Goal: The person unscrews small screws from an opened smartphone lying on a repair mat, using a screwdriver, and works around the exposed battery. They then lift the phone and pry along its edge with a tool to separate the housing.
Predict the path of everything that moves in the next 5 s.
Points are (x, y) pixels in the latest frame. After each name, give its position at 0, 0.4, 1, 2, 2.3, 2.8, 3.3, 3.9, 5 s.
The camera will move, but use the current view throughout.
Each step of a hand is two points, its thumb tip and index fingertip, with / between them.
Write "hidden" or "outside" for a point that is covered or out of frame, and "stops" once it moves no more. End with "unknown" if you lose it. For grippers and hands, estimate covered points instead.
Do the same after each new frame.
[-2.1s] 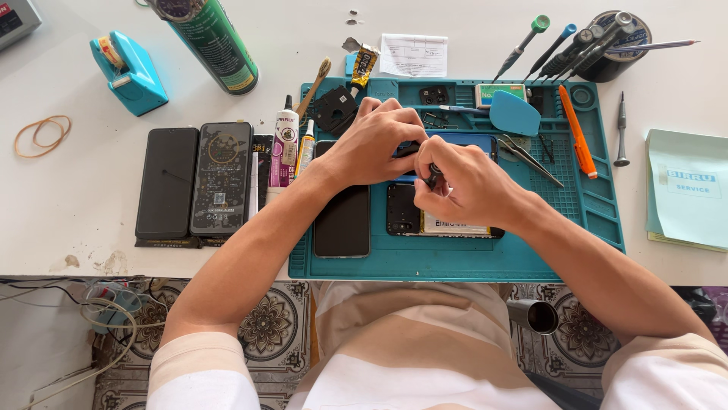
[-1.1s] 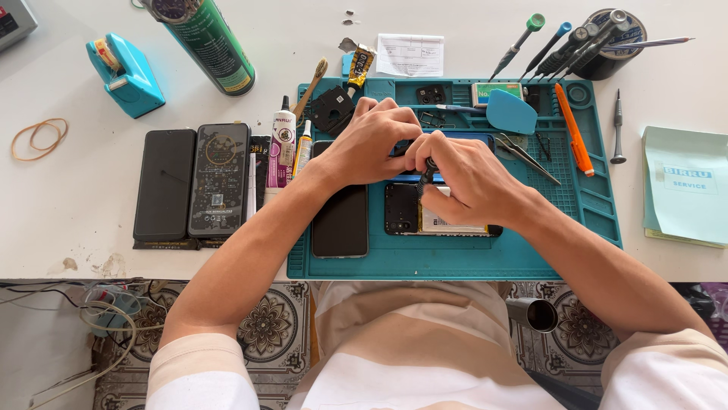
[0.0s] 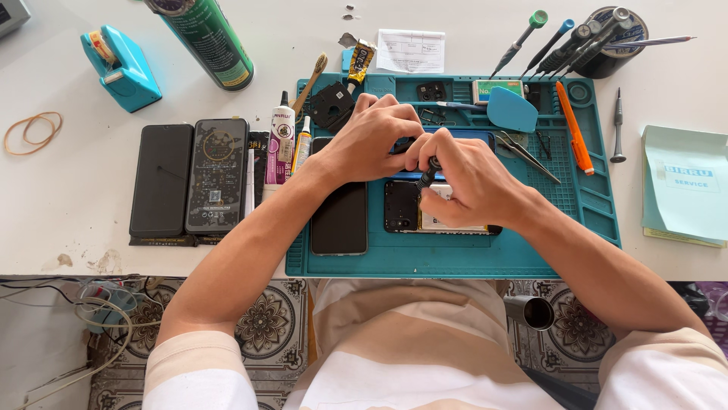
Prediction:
black precision screwdriver: (429, 173) (454, 132) (433, 164) (431, 176) (435, 170) (454, 133) (470, 132) (427, 184) (418, 189)
right hand: (426, 191)/(430, 163) (454, 143)/(458, 124) (430, 175)/(434, 158) (420, 189)/(432, 163) (424, 178)/(439, 156) (441, 139)/(460, 120) (452, 134)/(474, 118) (420, 197)/(430, 170) (413, 198)/(419, 178)

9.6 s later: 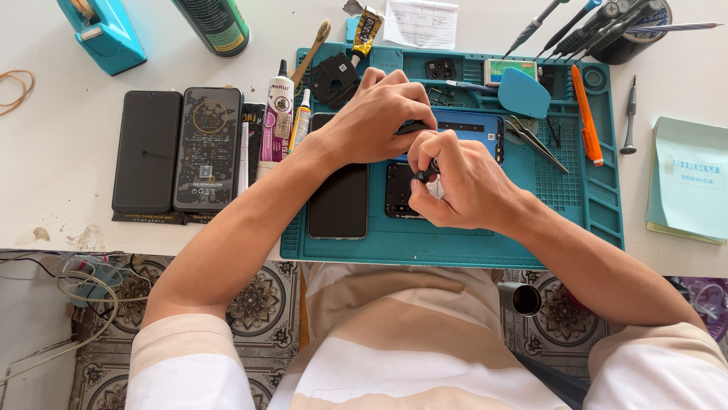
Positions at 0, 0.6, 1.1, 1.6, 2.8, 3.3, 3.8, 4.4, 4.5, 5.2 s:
black precision screwdriver: (428, 172) (425, 175) (421, 178) (464, 121) (432, 187) (429, 198) stops
right hand: (416, 182)/(427, 159) (408, 182)/(422, 162) (425, 191)/(429, 160) (457, 123)/(473, 102) (427, 198)/(428, 174) (420, 209)/(427, 186) (417, 205)/(424, 187) (427, 216)/(435, 200) (431, 215)/(441, 194) (421, 213)/(431, 191)

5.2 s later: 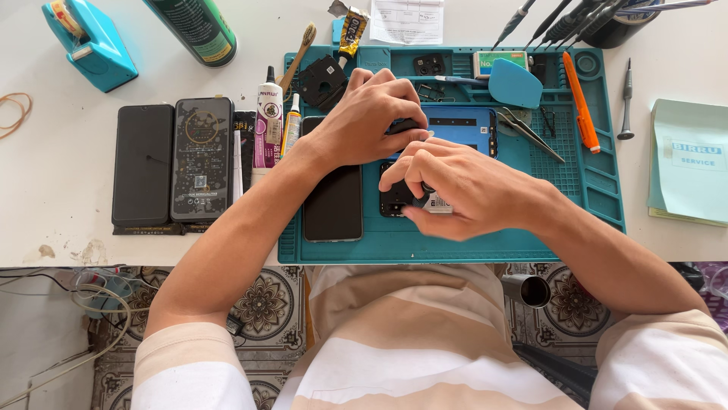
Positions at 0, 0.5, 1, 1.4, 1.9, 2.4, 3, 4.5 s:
black precision screwdriver: (422, 195) (422, 196) (439, 149) (450, 108) (420, 172) (418, 188) (405, 199) (402, 190)
right hand: (415, 211)/(422, 188) (433, 213)/(429, 190) (435, 158)/(445, 137) (444, 115)/(460, 95) (427, 167)/(444, 151) (402, 198)/(415, 179) (382, 200)/(401, 188) (404, 195)/(413, 175)

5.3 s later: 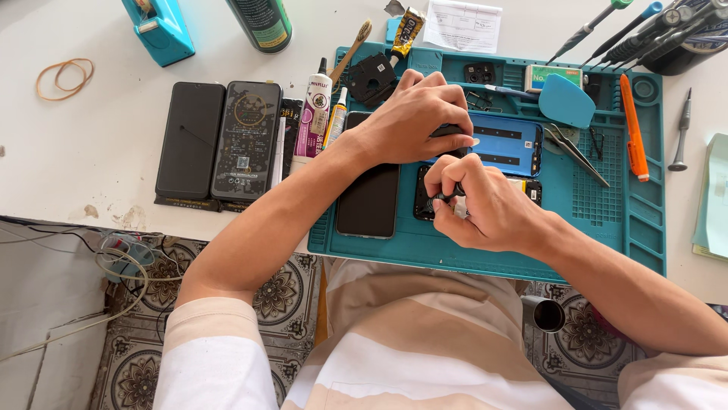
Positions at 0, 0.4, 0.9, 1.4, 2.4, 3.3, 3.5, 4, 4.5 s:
black precision screwdriver: (446, 196) (450, 203) (440, 207) (450, 205) (453, 200) (452, 198) (458, 194) (455, 193) (514, 128)
left hand: (472, 148)/(462, 141) (472, 148)/(463, 141) (469, 148)/(461, 138) (471, 148)/(462, 140) (472, 148)/(462, 143) (471, 148)/(462, 141) (471, 148)/(462, 141) (472, 149)/(463, 141) (467, 130)/(468, 132)
right hand: (439, 204)/(452, 184) (423, 205)/(445, 187) (443, 209)/(446, 191) (444, 215)/(448, 193) (438, 205)/(454, 189) (436, 206)/(452, 188) (441, 202)/(460, 185) (437, 202)/(455, 184) (488, 128)/(513, 111)

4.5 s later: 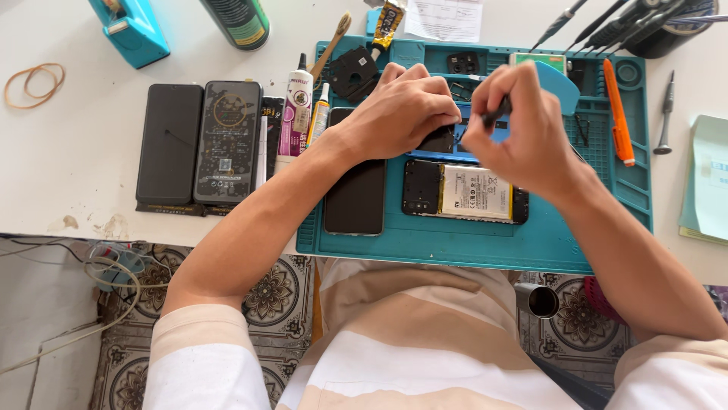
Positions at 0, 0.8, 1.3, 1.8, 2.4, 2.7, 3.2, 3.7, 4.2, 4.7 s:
black precision screwdriver: (491, 116) (557, 64) hidden hidden (618, 91) stops
opened smartphone with exposed battery: (465, 191) (465, 191) (465, 191) (465, 191) (465, 191) (460, 185) (459, 185) (460, 192) (470, 201) (444, 94)
metal tweezers: (562, 141) (562, 141) (562, 141) (565, 139) (505, 141) (487, 170) (492, 174) (499, 178) (505, 183) (492, 109)
left hand: (451, 120)/(453, 123) (447, 130)/(447, 129) (445, 129)/(449, 126) (450, 133)/(442, 128) (452, 227)/(414, 170) (471, 142)/(435, 141) (471, 136)/(450, 123) (469, 140)/(447, 129) (458, 111)/(445, 104) (421, 68)/(485, 65)
right hand: (472, 118)/(496, 100) (516, 79)/(541, 59) (563, 107)/(576, 77) (543, 140)/(560, 122) (499, 161)/(509, 150) (487, 232)/(516, 187) (489, 226)/(517, 182) (491, 226)/(502, 173) (489, 208)/(508, 191) (453, 113)/(446, 115)

